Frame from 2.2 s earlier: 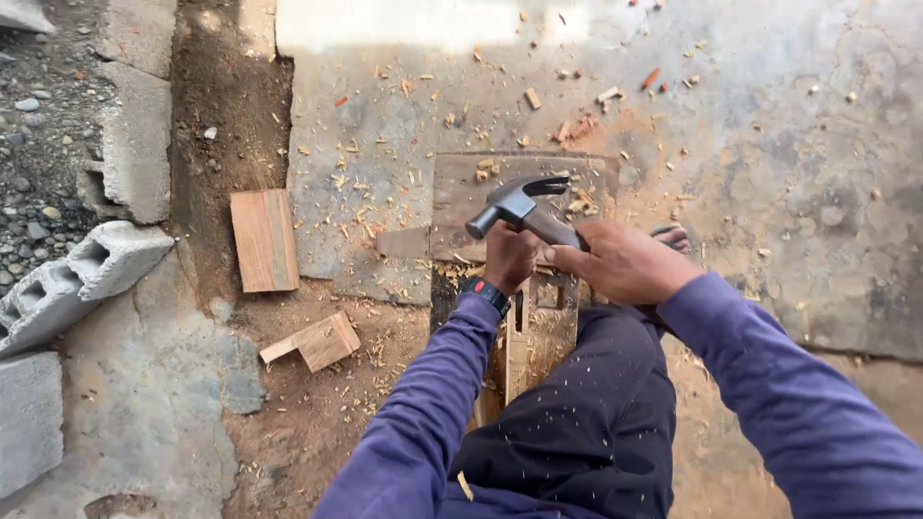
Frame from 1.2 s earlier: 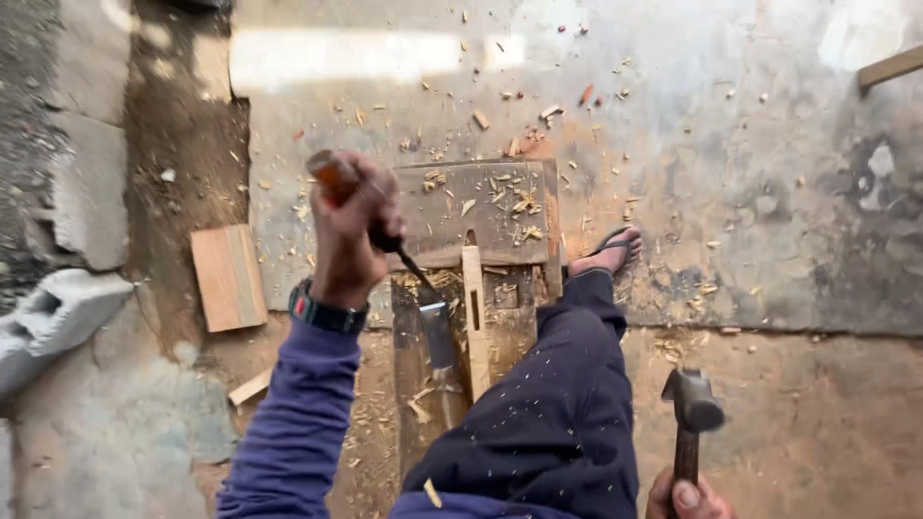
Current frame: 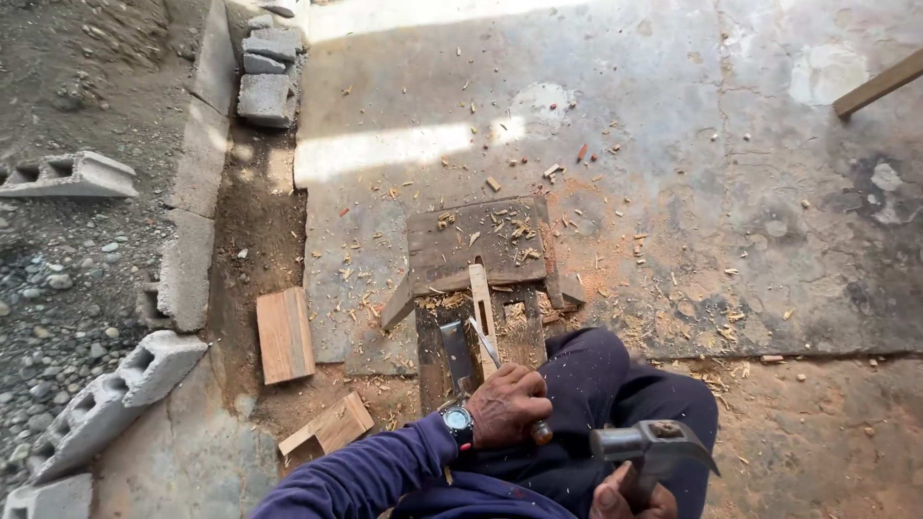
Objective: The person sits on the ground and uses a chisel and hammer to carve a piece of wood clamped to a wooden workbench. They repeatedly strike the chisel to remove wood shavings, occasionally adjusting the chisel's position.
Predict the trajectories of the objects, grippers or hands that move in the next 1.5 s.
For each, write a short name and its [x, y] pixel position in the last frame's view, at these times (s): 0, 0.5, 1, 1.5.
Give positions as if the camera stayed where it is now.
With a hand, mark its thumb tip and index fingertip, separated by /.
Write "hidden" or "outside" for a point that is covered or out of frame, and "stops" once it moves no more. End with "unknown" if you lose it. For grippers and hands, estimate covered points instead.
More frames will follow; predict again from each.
wooden-handled narrow chisel: [508, 379] [524, 396] [520, 436] [512, 415]
left hand: [549, 437]/[537, 415] [559, 455]/[551, 434] [557, 504]/[554, 489] [541, 484]/[537, 461]

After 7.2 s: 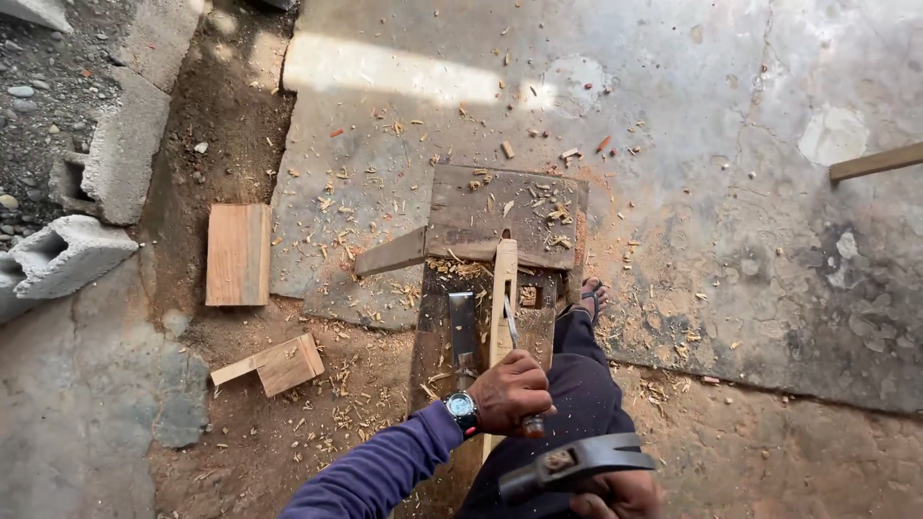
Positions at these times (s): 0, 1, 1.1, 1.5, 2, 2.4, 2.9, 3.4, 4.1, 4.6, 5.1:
claw hammer: [584, 469] [548, 438] [542, 469] [548, 441] [544, 470] [546, 513] [550, 430] [538, 449] [552, 427] [588, 487] [581, 485]
wooden-handled narrow chisel: [519, 360] [517, 349] [514, 352] [511, 342] [515, 360] [516, 362] [515, 350] [511, 350] [510, 338] [519, 243] [518, 368]
left hand: [554, 419]/[541, 407] [530, 410]/[524, 388] [536, 413]/[521, 389] [544, 353]/[525, 338] [544, 421]/[523, 401] [546, 418]/[526, 394] [536, 407]/[522, 387] [532, 402]/[520, 382] [530, 395]/[520, 379] [555, 257]/[534, 261] [562, 415]/[530, 401]
right hand: [579, 499]/[572, 475] [531, 455]/[561, 436] [527, 500]/[555, 470] [538, 461]/[570, 451] [535, 492]/[540, 464] outside/[558, 503] [541, 465]/[567, 443] [527, 480]/[558, 456] [547, 457]/[579, 441] outside/[593, 496] unknown

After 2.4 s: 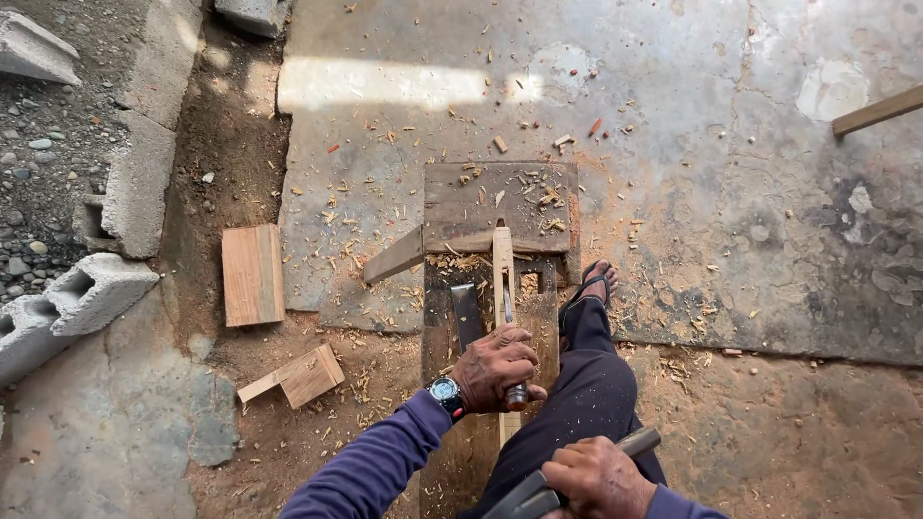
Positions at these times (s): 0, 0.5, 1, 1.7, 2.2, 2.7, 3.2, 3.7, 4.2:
claw hammer: [554, 490] [553, 411] [543, 431] [556, 409] [604, 473] [592, 467] [574, 457] [563, 414] [553, 426]
wooden-handled narrow chisel: [512, 346] [511, 336] [508, 337] [506, 325] [502, 230] [514, 351] [512, 352] [510, 345] [507, 344]
left hand: [546, 398]/[524, 376] [537, 389]/[521, 371] [532, 386]/[520, 368] [530, 379]/[519, 365] [537, 239]/[519, 246] [561, 393]/[528, 383] [555, 404]/[527, 392] [552, 395]/[525, 384] [546, 389]/[522, 379]
right hand: [545, 517]/[565, 480] [547, 445]/[571, 423] [534, 462]/[564, 437] [552, 439]/[584, 421] [599, 516]/[610, 482] unknown

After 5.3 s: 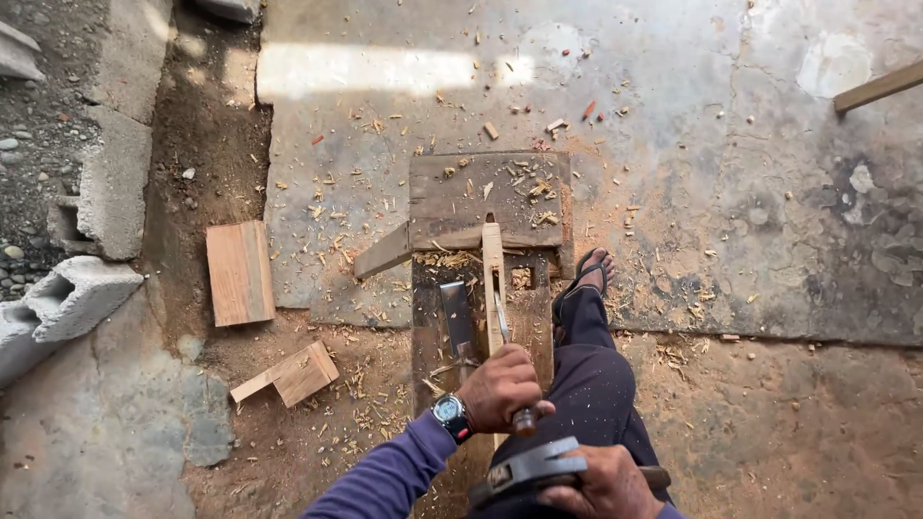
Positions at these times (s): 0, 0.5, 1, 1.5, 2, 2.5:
claw hammer: [555, 471] [549, 476] [551, 448] [581, 470] [560, 428] [571, 440]
wooden-handled narrow chisel: [511, 360] [508, 356] [508, 348] [506, 345] [500, 355] [496, 338]
left hand: [556, 413]/[527, 402] [543, 413]/[517, 397] [540, 404]/[519, 392] [535, 395]/[518, 384] [530, 390]/[516, 379] [535, 341]/[509, 343]
right hand: [546, 496]/[550, 471] [537, 506]/[547, 472] [539, 479]/[571, 455] [552, 493]/[560, 473] [550, 439]/[576, 413] [562, 454]/[573, 425]

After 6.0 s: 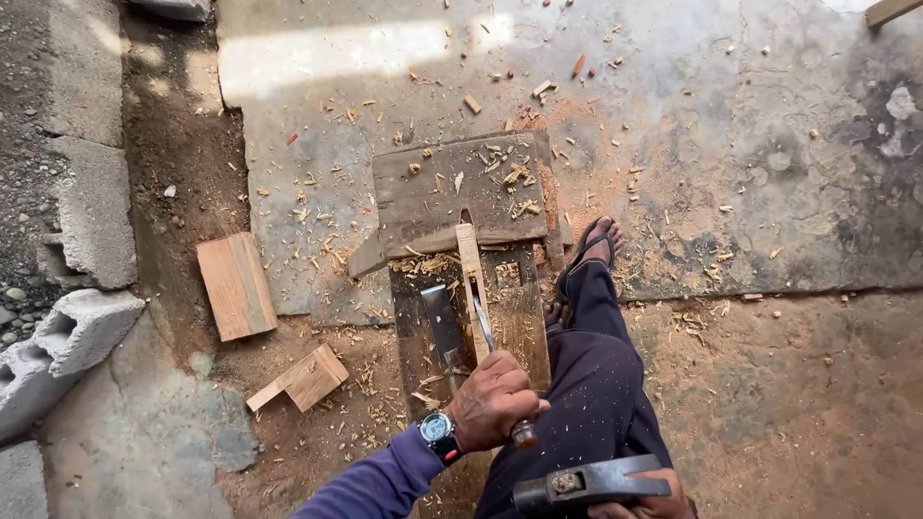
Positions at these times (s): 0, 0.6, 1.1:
claw hammer: [603, 487] [560, 440] [600, 455]
left hand: [546, 417]/[521, 411] [543, 408]/[521, 403] [537, 399]/[516, 395]
right hand: [601, 508]/[603, 493] [549, 465]/[574, 439] [565, 475]/[579, 457]

